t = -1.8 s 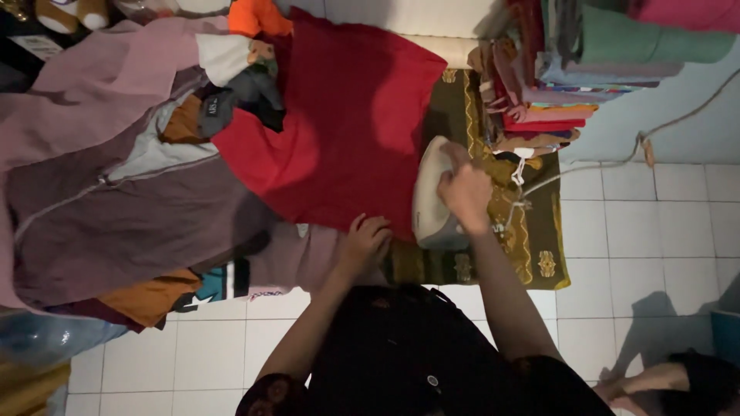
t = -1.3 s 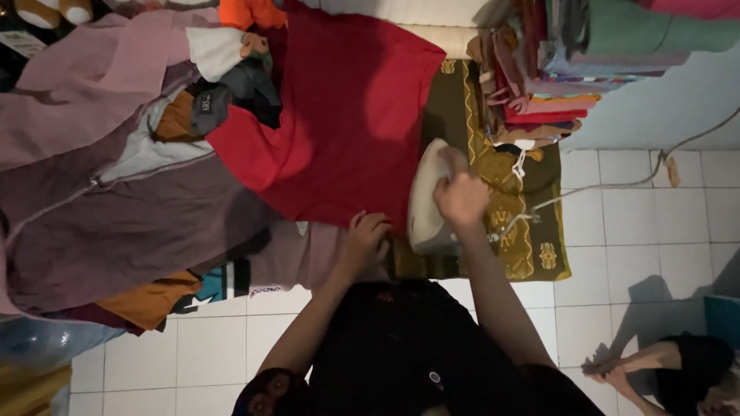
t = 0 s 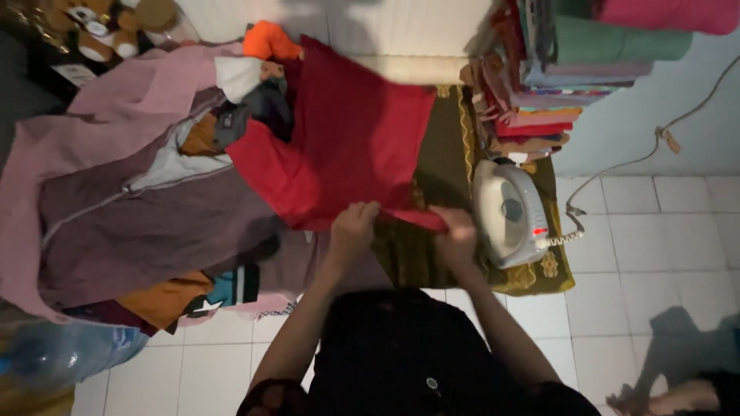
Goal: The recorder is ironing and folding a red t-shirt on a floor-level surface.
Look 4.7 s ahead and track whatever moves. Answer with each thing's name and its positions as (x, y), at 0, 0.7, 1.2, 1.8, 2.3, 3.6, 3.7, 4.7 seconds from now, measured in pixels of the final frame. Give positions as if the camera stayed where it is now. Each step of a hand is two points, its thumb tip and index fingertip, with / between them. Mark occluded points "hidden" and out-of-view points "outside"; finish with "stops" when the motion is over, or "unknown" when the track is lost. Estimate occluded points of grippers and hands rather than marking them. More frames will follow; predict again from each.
red t-shirt: (341, 144) (393, 240) (379, 234) (380, 240) (388, 240) (407, 232) (416, 230) (386, 142)
white electric iron: (509, 214) (509, 214) (501, 224) (426, 184) (436, 187) (542, 211) stops
left hand: (371, 212)/(375, 207) (384, 162)/(376, 150) (410, 200)/(389, 163) (393, 224)/(366, 174) (396, 220)/(369, 170) (434, 156)/(439, 145) (444, 158)/(453, 148) (290, 158)/(292, 162)
right hand: (441, 224)/(433, 208) (475, 156)/(486, 146) (508, 205)/(525, 177) (434, 158)/(415, 139) (430, 161)/(429, 136) (524, 258)/(569, 252) (484, 248)/(528, 228) (399, 260)/(393, 246)

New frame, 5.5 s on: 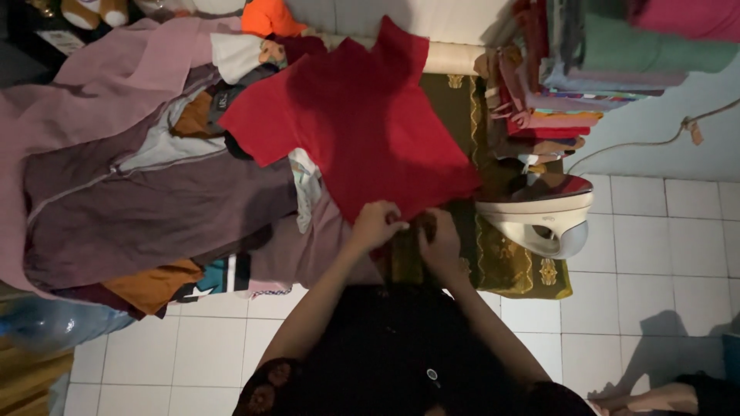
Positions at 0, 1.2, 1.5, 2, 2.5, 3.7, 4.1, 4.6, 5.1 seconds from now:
red t-shirt: (364, 127) (360, 127) (360, 126) (372, 145) (389, 198) (400, 187) (375, 214) (422, 230) (407, 174)
left hand: (406, 227)/(398, 216) (414, 219)/(414, 207) (404, 215)/(402, 205) (346, 145)/(345, 141) (412, 336)/(429, 336) (334, 276)/(324, 266) (371, 252)/(356, 241) (381, 250)/(365, 238) (206, 171)/(194, 156)
right hand: (421, 226)/(427, 210) (428, 206)/(420, 190) (431, 209)/(427, 200) (438, 263)/(434, 254) (399, 187)/(390, 183) (482, 216)/(466, 206) (482, 198)/(465, 183) (570, 218)/(550, 191) (612, 143)/(615, 127)

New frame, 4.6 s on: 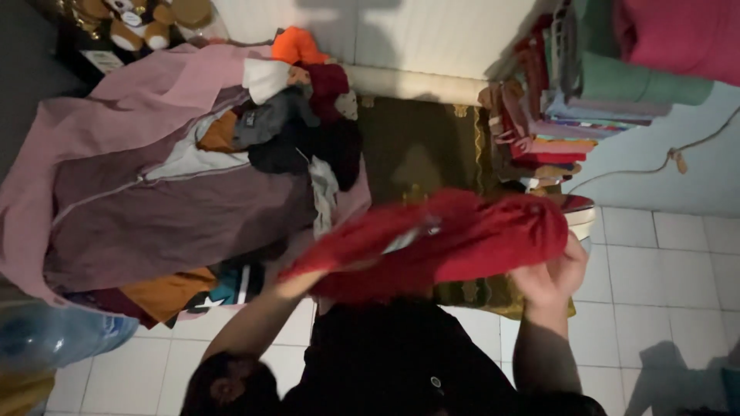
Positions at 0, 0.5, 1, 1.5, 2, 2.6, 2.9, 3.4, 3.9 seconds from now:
red t-shirt: (428, 243) (422, 182) (406, 191) (393, 206) (398, 209) (401, 173) (499, 104) (424, 226) (512, 65)
left hand: (388, 261)/(372, 251) (242, 169)/(233, 155) (127, 131)/(134, 141) (362, 286)/(365, 259) (302, 212)/(301, 202) (283, 103)/(286, 64) (306, 91)/(319, 46) (252, 143)/(284, 94) (299, 59)/(297, 3)
right hand: (564, 234)/(546, 210) (599, 164)/(600, 151) (655, 205)/(654, 199) (443, 250)/(440, 228) (523, 230)/(518, 204) (564, 136)/(559, 122) (588, 116)/(599, 104) (632, 194)/(655, 211) (663, 149)/(649, 127)

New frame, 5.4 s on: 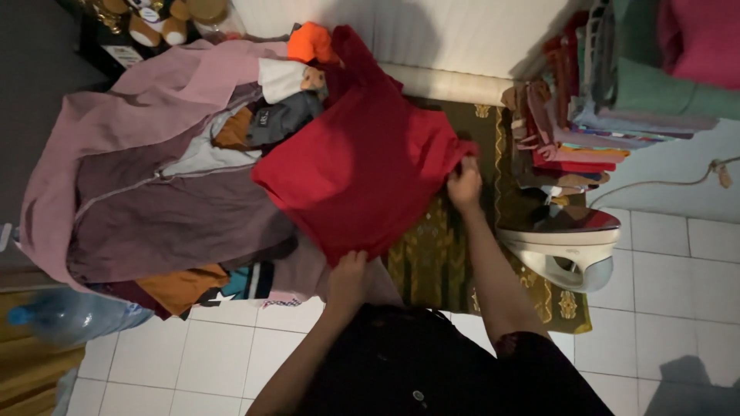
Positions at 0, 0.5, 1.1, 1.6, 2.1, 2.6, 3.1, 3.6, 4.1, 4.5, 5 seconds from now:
red t-shirt: (364, 162) (369, 152) (439, 208) (411, 239) (382, 281) (350, 273) (379, 304) (379, 227) (486, 93) (412, 169) (412, 184)
left hand: (366, 268)/(363, 262) (292, 209)/(289, 207) (272, 227)/(254, 227) (229, 227)/(211, 235) (219, 198)/(206, 201) (166, 196)/(156, 196) (242, 147)/(235, 144) (200, 86)/(201, 94) (179, 52)/(197, 56) (351, 225)/(347, 223) (339, 232)/(335, 229)
right hand: (457, 169)/(457, 154) (495, 152)/(513, 157) (610, 185)/(629, 189) (597, 199)/(611, 180) (589, 337)/(615, 336) (542, 329)/(560, 327) outside (563, 265)/(573, 250) (735, 209)/(733, 202) (464, 279)/(464, 271) (476, 313)/(477, 306)

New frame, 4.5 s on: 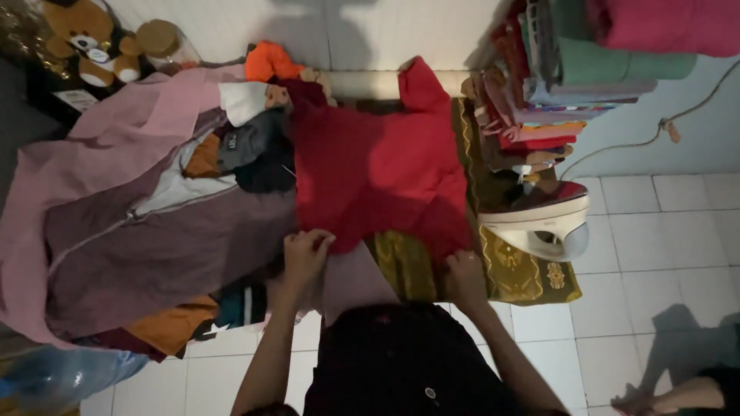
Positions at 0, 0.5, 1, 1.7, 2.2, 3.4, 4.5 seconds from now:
red t-shirt: (382, 173) (383, 187) (381, 199) (380, 217) (364, 208) (370, 173) (369, 184)
left hand: (332, 238)/(328, 236) (320, 247)/(316, 244) (338, 263)/(334, 258) (312, 173)/(295, 166) (268, 142)/(276, 143) (354, 159)/(351, 148) (369, 222)/(361, 201)
right hand: (450, 270)/(449, 263) (468, 301)/(467, 293) (481, 282)/(492, 287) (440, 201)/(445, 186) (442, 159)/(451, 157) (384, 136)/(382, 114) (420, 227)/(431, 206)

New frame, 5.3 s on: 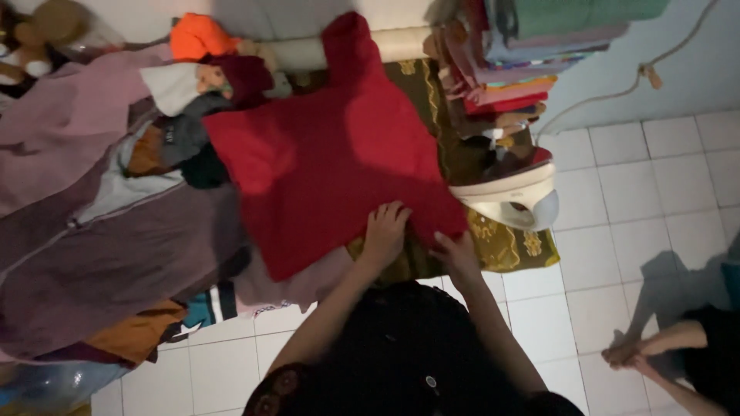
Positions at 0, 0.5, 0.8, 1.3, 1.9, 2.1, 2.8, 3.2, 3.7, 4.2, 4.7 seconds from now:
red t-shirt: (330, 168) (338, 163) (320, 153) (315, 144) (322, 146) (306, 141) (254, 240) (279, 219) (271, 103) (322, 158) (328, 171)
left hand: (400, 228)/(409, 210) (299, 259)/(296, 237) (280, 231)/(279, 221) (255, 205)/(253, 213) (252, 214)/(227, 212) (211, 209)/(189, 201) (11, 305)/outside (50, 269)/outside (108, 204)/(60, 193) (264, 245)/(236, 226) (284, 249)/(260, 240)
right hand: (438, 234)/(447, 217) (437, 226)/(444, 225) (415, 161)/(423, 158) (413, 151)/(421, 137) (413, 151)/(424, 136) (416, 124)/(424, 111) (491, 83)/(502, 63) (523, 35)/(540, 18) (475, 1)/outside (427, 141)/(435, 140) (428, 147)/(431, 142)

